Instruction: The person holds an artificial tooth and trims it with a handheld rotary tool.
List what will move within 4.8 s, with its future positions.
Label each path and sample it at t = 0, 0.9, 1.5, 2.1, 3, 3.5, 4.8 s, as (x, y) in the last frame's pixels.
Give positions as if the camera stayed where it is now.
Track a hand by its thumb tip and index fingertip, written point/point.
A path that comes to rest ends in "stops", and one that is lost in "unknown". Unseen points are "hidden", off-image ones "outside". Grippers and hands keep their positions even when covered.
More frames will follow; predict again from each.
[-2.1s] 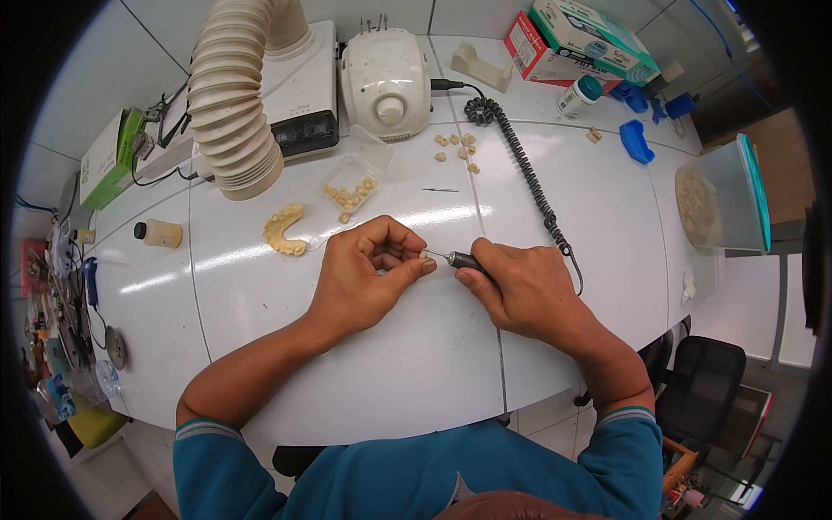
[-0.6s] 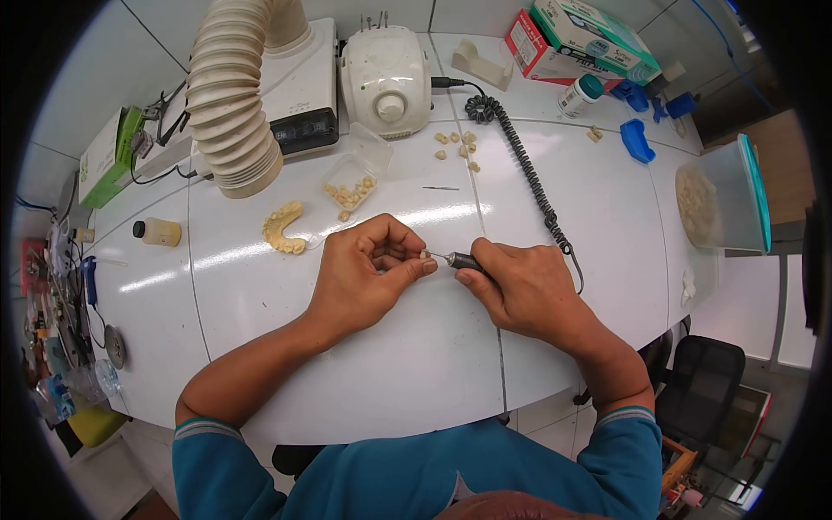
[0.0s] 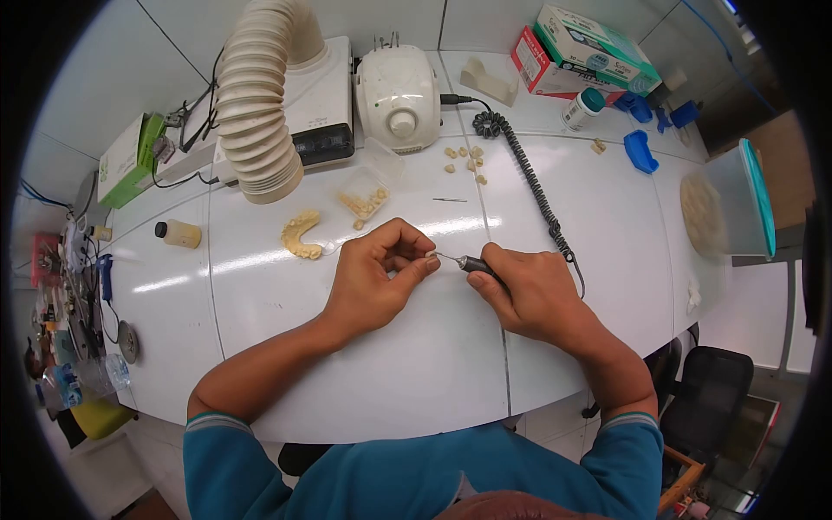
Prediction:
black rotary handpiece with coiled cord: (485, 268) (512, 233) (508, 231) (475, 276) stops
left hand: (431, 265)/(426, 255) (421, 149)/(424, 142) (427, 266)/(423, 255) (421, 280)/(407, 277) (423, 277)/(406, 280) (426, 279)/(401, 288) (426, 281)/(402, 289)
right hand: (470, 279)/(496, 275) (504, 237)/(513, 252) (502, 238)/(514, 252) (461, 289)/(488, 284) (455, 288)/(483, 284) stops

